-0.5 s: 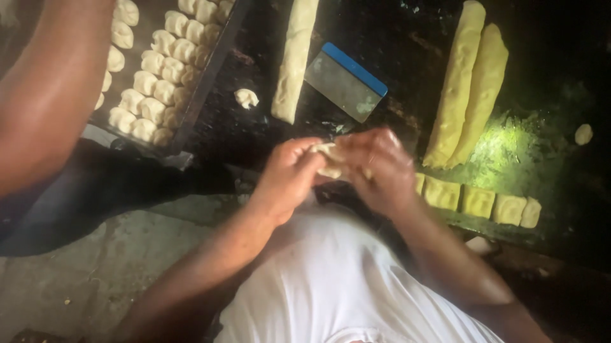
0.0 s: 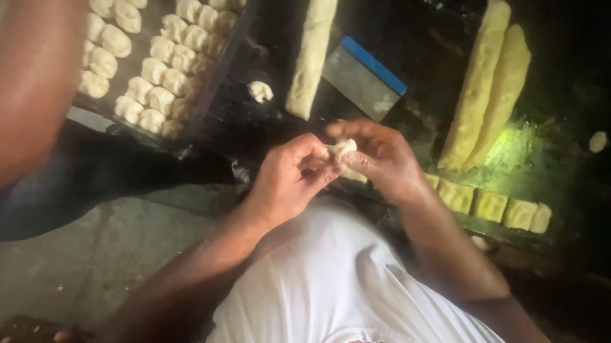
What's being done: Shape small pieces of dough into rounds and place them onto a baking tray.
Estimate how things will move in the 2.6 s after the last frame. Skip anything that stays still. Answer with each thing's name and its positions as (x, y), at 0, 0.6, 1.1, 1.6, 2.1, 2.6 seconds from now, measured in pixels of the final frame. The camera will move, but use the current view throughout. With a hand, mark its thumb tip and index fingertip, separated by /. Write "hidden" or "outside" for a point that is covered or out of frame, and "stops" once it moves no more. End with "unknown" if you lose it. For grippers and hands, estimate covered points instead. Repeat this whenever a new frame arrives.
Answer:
small pale dough piece: (342, 151) (274, 115) (281, 76) (304, 98) (250, 129) (177, 113)
left hand: (340, 168)/(330, 161) (284, 135)/(292, 121) (284, 83)/(278, 65) (303, 111)/(311, 93) (250, 138)/(253, 106) (85, 150)/(50, 125)
right hand: (346, 154)/(343, 132) (303, 137)/(298, 122) (290, 117)/(286, 102) (316, 132)/(320, 108) (262, 136)/(241, 112) (162, 126)/(154, 118)

